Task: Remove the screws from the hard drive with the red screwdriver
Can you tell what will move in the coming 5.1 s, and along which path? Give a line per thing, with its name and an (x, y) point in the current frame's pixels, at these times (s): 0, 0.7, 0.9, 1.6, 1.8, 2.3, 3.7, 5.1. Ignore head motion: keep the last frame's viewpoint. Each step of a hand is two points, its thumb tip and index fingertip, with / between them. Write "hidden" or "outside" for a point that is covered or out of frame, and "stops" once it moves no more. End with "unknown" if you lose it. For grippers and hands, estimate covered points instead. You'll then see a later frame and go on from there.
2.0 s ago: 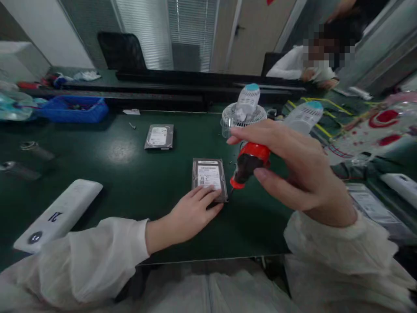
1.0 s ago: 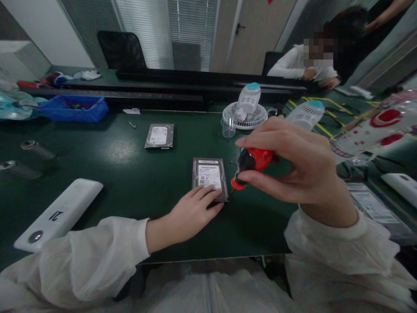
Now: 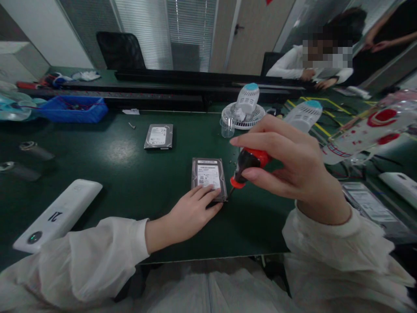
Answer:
right hand: (241, 172)/(231, 147) (248, 166)/(228, 143) (231, 170)/(230, 148) (233, 171)/(227, 144) (249, 168)/(224, 139) (250, 167)/(227, 135) (236, 173)/(231, 143) (244, 169)/(227, 135)

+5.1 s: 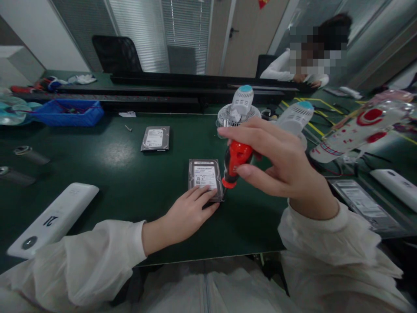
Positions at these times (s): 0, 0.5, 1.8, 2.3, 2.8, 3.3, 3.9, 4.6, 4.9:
red and black screwdriver: (235, 162) (240, 161) (251, 162) (248, 166) (253, 165) (252, 164) (251, 166) (248, 164) (248, 165)
right hand: (235, 169)/(219, 136) (245, 167)/(227, 148) (230, 164)/(240, 144) (255, 169)/(232, 148) (256, 176)/(246, 141) (252, 174)/(246, 130) (239, 178)/(237, 143) (251, 174)/(239, 132) (249, 181)/(237, 133)

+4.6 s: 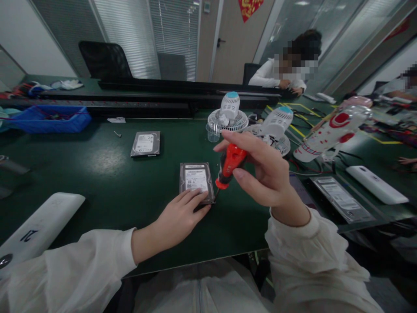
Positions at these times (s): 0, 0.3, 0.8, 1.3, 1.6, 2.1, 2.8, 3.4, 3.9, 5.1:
red and black screwdriver: (229, 165) (230, 166) (231, 164) (233, 165) (232, 164) (206, 162) (257, 195) (268, 218) (268, 220) (246, 203)
small silver screw: hidden hidden hidden hidden hidden (217, 220) (217, 220) hidden hidden (221, 209)
left hand: (200, 211)/(209, 206) (199, 211)/(210, 206) (199, 211)/(210, 206) (200, 211)/(209, 206) (200, 211)/(210, 205) (199, 210)/(209, 206) (199, 212)/(210, 207) (212, 227)/(217, 222) (214, 224)/(218, 221) (220, 204)/(218, 213)
right hand: (234, 174)/(219, 136) (232, 180)/(218, 137) (234, 172)/(220, 131) (223, 174)/(219, 138) (238, 168)/(219, 130) (216, 167)/(205, 164) (234, 172)/(238, 176) (231, 187)/(247, 196) (265, 227)/(266, 225) (227, 213)/(225, 209)

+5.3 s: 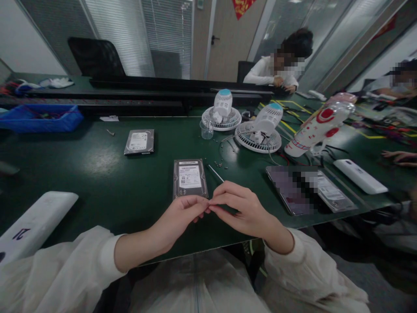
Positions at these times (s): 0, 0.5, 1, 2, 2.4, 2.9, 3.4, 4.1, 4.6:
small silver screw: hidden hidden hidden hidden (221, 172) (207, 196) stops
left hand: (212, 202)/(211, 210) (212, 209)/(211, 216) (213, 213)/(219, 218) (213, 221)/(221, 228) (211, 223)/(219, 228) (213, 228)/(220, 234) stops
right hand: (212, 207)/(209, 206) (211, 214)/(210, 216) (227, 164)/(227, 167) (217, 164)/(218, 158) (221, 172)/(222, 174) (207, 196)/(207, 199) (208, 195)/(206, 202) (202, 194)/(208, 198) (200, 193)/(209, 197)

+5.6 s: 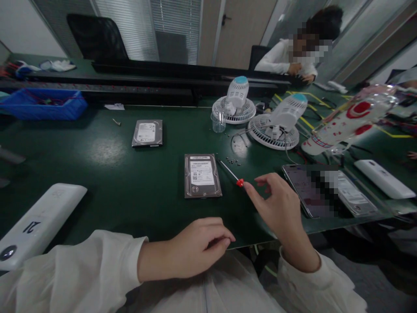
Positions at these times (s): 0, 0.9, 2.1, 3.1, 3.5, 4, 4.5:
red and black screwdriver: (242, 184) (378, 121) (261, 150) (262, 153) (266, 153) (262, 151) (261, 151)
left hand: (228, 239)/(236, 245) (219, 227)/(222, 202) stops
right hand: (243, 184)/(253, 187) (395, 102)/outside (246, 162)/(281, 120) (256, 158)/(270, 123) (254, 162)/(273, 125) (256, 162)/(275, 125) (271, 157)/(269, 122)

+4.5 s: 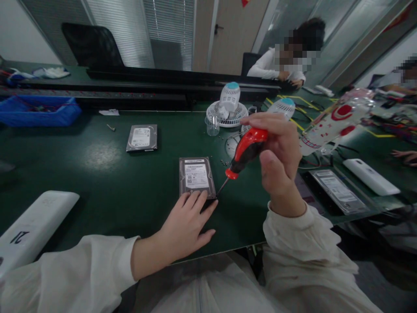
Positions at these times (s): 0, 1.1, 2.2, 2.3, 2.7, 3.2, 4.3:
right hand: (257, 158)/(252, 126) (231, 160)/(258, 118) (236, 167)/(245, 129) unknown

